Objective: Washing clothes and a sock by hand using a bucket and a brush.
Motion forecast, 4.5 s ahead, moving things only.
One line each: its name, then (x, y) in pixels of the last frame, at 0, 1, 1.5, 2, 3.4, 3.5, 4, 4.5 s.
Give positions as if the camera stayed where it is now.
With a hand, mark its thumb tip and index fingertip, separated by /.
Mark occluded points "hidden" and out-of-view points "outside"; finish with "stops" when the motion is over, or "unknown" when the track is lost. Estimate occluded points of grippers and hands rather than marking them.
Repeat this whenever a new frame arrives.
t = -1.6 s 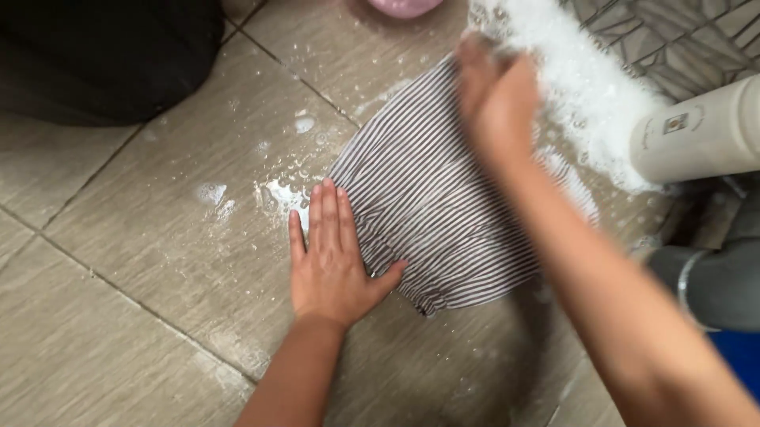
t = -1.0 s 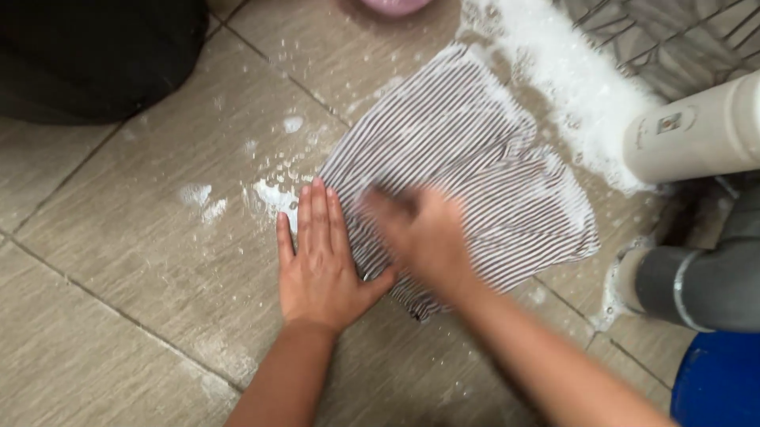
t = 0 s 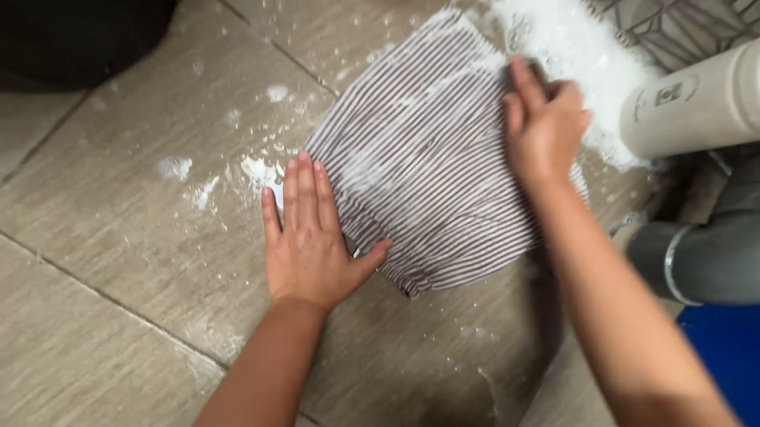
striped drawstring shorts: (433, 160) (446, 161) (457, 173) (452, 134) (420, 136) (418, 137) (439, 110) (440, 110)
wooden scrub brush: (534, 81) (621, 139) (625, 206) (564, 9) outside (429, 35) (401, 115) (398, 184)
left hand: (387, 243)/(310, 161) (390, 243)/(329, 164) (434, 316)/(439, 296) (389, 240)/(371, 200) (393, 297)/(394, 220) (391, 292)/(392, 217) (395, 289)/(393, 215) (394, 292)/(390, 223)
right hand: (493, 105)/(501, 78) (602, 149)/(620, 133) (611, 215)/(637, 197) (538, 46)/outside (436, 24)/outside (405, 74)/(415, 46) (392, 102)/(382, 80) (396, 163)/(412, 152)

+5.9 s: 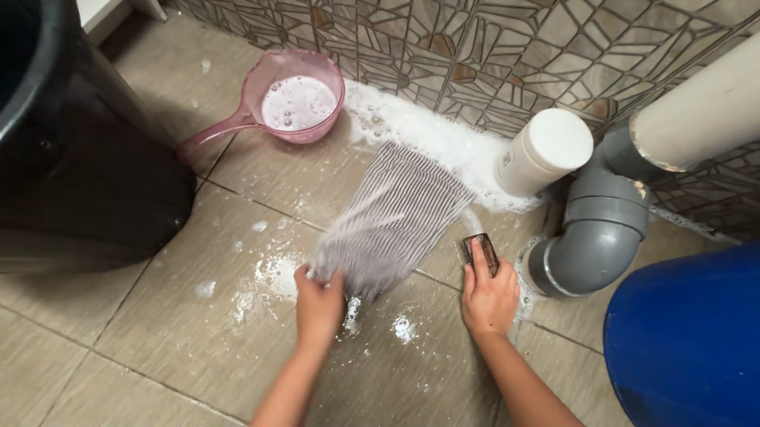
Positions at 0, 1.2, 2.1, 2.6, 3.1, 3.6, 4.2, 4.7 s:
striped drawstring shorts: (392, 219) (384, 215) (372, 221) (369, 219) (381, 197) (382, 197) (368, 215) (369, 213)
wooden scrub brush: (481, 255) (398, 172) (394, 152) (381, 167) (357, 211) (337, 229) (409, 150) (425, 156)
left hand: (338, 268)/(313, 260) (363, 309)/(355, 267) stops
right hand: (467, 269)/(474, 242) (380, 175)/(396, 180) (379, 169)/(384, 159) (365, 187)/(377, 175) (342, 217)/(362, 206) (328, 218)/(348, 214) (392, 168)/(392, 156) (413, 166)/(414, 150)

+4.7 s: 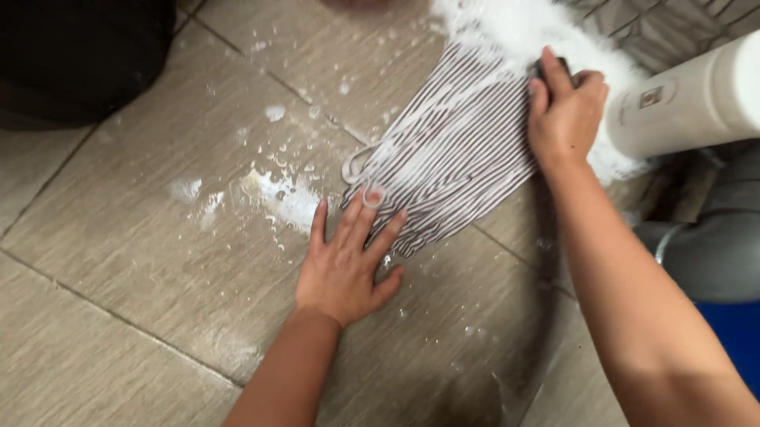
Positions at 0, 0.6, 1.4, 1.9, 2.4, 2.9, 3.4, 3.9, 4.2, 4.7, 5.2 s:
striped drawstring shorts: (449, 142) (467, 132) (468, 138) (445, 153) (427, 186) (422, 183) (414, 190) (538, 31) (451, 155) (389, 192) (432, 175)
wooden scrub brush: (556, 76) (478, 168) hidden hidden (602, 213) stops
left hand: (402, 268)/(403, 209) (406, 266)/(409, 205) (428, 245)/(438, 217) (396, 235)/(392, 211) (409, 277)/(402, 245) (413, 273)/(413, 229) (412, 273)/(415, 231) (417, 272)/(397, 200) (415, 269)/(406, 201) (425, 299)/(421, 244) (429, 296)/(418, 230)
right hand: (525, 88)/(537, 62) (456, 168)/(474, 159) (572, 139)/(558, 117) (468, 64)/(483, 12) (402, 203)/(405, 190) (414, 169)/(431, 174) (415, 121)/(426, 134) (522, 42)/(538, 42) (476, 75)/(492, 46) (381, 214)/(403, 196) (371, 196)/(393, 191)

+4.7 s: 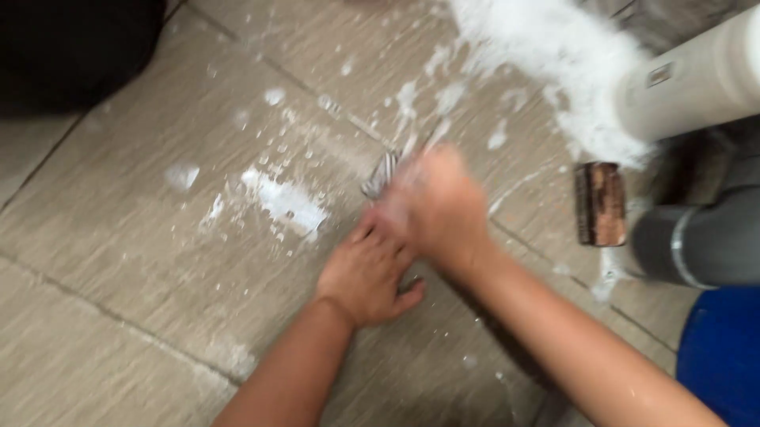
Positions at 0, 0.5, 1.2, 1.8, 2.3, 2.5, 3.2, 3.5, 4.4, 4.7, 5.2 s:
striped drawstring shorts: (386, 176) (431, 159) (441, 139) (461, 122) outside outside (592, 6) (501, 125) (566, 53) (614, 11) hidden
left hand: (422, 286)/(419, 230) (426, 283)/(416, 216) (436, 278)/(435, 201) (436, 277)/(437, 202) outside/(613, 68) outside (642, 104)/(604, 98) (586, 168)/(560, 146) outside unknown
right hand: (377, 198)/(400, 179) (368, 180)/(390, 176) (446, 53)/(459, 52) outside/(519, 10) outside outside outside (591, 112)/outside (570, 76)/(581, 23) (621, 21)/(594, 1) unknown

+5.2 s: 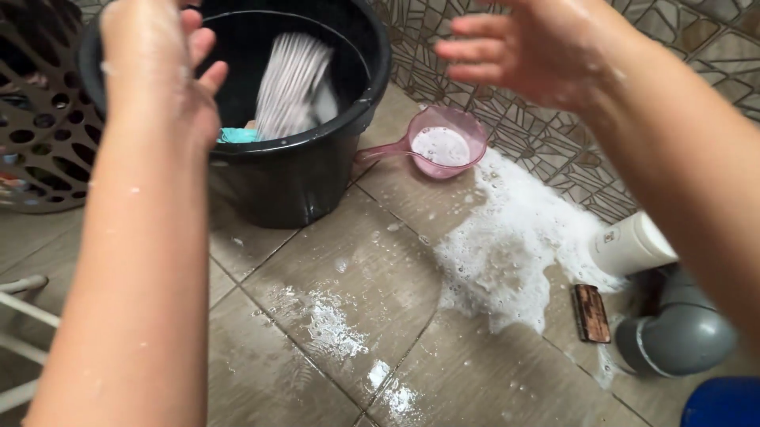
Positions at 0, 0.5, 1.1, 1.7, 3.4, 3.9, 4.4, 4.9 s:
pale grey sock: hidden hidden hidden hidden hidden hidden (635, 153) (415, 225)
left hand: outside (673, 157)/(648, 123) outside outside outside outside (557, 212)/(547, 201) (376, 214)/(378, 210)
right hand: outside/(475, 1) outside outside outside outside unknown

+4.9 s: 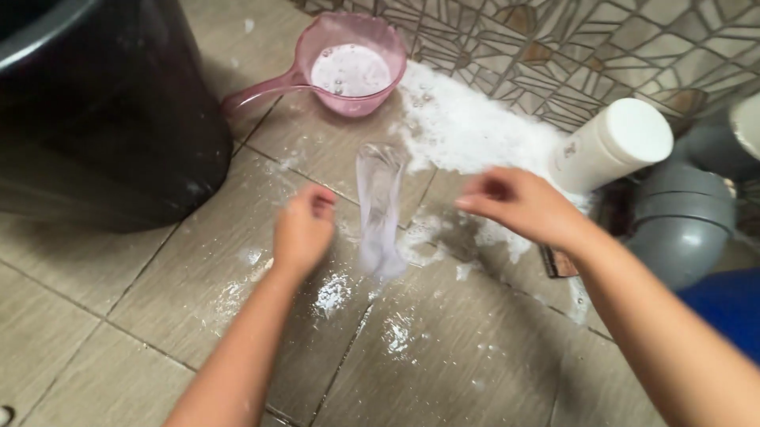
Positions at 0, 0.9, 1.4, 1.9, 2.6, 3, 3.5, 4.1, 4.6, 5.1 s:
wooden scrub brush: (560, 259) (331, 51) (367, 82) (437, 170) (413, 215) (419, 207) (447, 167) (403, 195) (388, 225) (426, 175)
pale grey sock: (380, 211) (374, 210) (372, 206) (412, 239) (400, 237) (399, 232) (406, 225) (393, 232) (413, 208) (397, 227)
left hand: (330, 206)/(332, 200) (358, 281)/(359, 242) (358, 283)/(360, 242) (391, 323)/(391, 305) (403, 328)/(403, 279) (399, 325)/(401, 272) (401, 317)/(402, 263) stops
right hand: (471, 205)/(485, 192) (339, 71)/(331, 37) (359, 87)/(350, 88) (431, 180)/(443, 149) (403, 210)/(412, 193) (403, 202)/(425, 201) (423, 173)/(433, 194) (402, 198)/(409, 187) (386, 222)/(378, 215) (409, 181)/(428, 183)

